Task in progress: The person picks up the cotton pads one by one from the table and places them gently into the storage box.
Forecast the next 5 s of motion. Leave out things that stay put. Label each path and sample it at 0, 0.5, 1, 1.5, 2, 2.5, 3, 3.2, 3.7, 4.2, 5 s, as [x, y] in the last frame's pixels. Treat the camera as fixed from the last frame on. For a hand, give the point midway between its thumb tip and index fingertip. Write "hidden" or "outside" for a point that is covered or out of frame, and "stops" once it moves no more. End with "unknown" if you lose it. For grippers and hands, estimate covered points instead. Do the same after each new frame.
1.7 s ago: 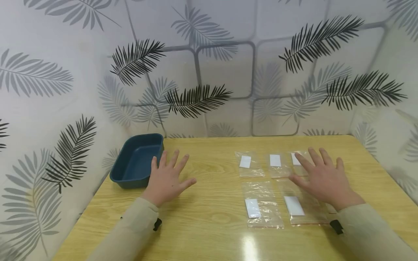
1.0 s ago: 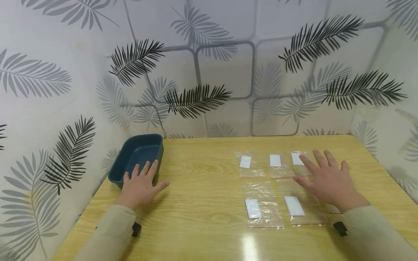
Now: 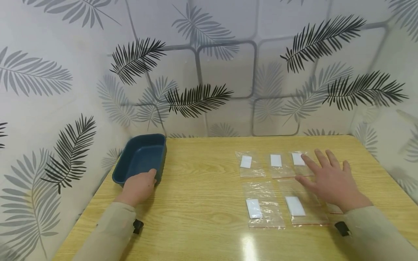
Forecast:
dark blue storage box: [140, 159] [159, 164] [183, 169] [207, 173] [212, 176] stops
left hand: [161, 177] [180, 183] [203, 189] [225, 196] [234, 198] [197, 158] [194, 160] stops

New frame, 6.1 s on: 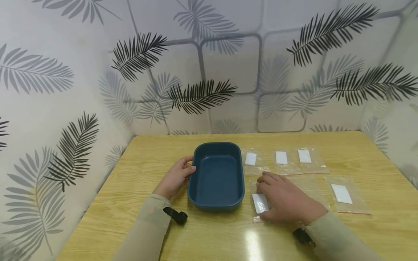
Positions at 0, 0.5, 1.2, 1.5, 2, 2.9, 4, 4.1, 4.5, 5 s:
cotton pad in clear bag: [264, 201] [266, 189] [247, 171] [233, 168] [217, 168] [220, 185] stops
right hand: [257, 197] [258, 187] [240, 169] [229, 166] [214, 166] [221, 161] [249, 154] [249, 155] [250, 158] [250, 160]

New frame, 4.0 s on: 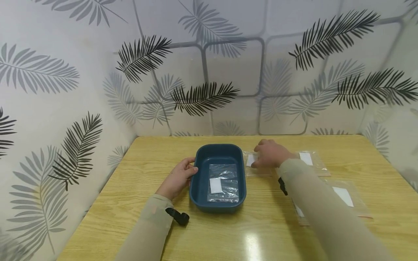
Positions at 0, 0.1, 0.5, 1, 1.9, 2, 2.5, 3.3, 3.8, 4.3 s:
cotton pad in clear bag: [252, 161] [252, 161] [253, 162] [253, 164] [253, 164] [254, 163] [257, 156] [233, 160] [218, 168] [223, 180]
right hand: [251, 156] [251, 157] [251, 160] [251, 162] [251, 161] [251, 160] [253, 153] [235, 158] [220, 164] [222, 163]

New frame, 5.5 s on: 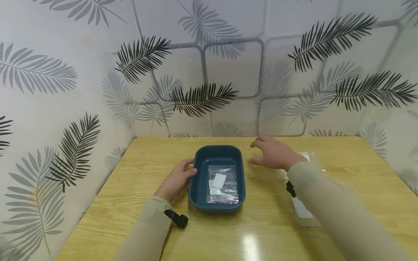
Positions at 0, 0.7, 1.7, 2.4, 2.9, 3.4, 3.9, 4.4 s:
cotton pad in clear bag: [285, 163] [285, 163] [282, 164] [281, 165] [280, 163] [276, 162] [262, 161] [243, 163]
right hand: [249, 152] [276, 156] [277, 161] [276, 161] [276, 160] [271, 158] [259, 157] [242, 159]

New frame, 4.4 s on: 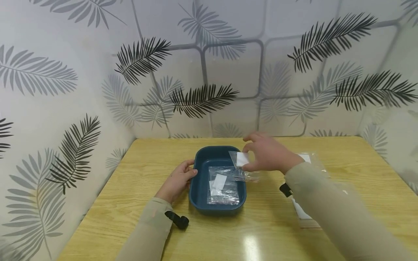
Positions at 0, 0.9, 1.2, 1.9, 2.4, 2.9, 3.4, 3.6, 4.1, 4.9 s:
cotton pad in clear bag: [243, 164] [221, 172] [220, 173] [222, 182] stops
right hand: [243, 160] [222, 167] [221, 168] [221, 167] [223, 167] [231, 166] [239, 166] [243, 166] [254, 170] [276, 183]

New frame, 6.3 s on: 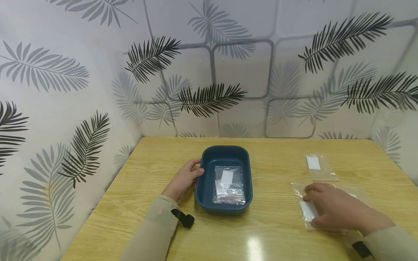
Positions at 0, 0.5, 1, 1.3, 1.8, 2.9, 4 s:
cotton pad in clear bag: [312, 210] [311, 208] [311, 208] [310, 207] [306, 204] [296, 203] [289, 194]
right hand: [300, 204] [298, 203] [297, 203] [297, 202] [298, 198] [283, 194] [281, 190]

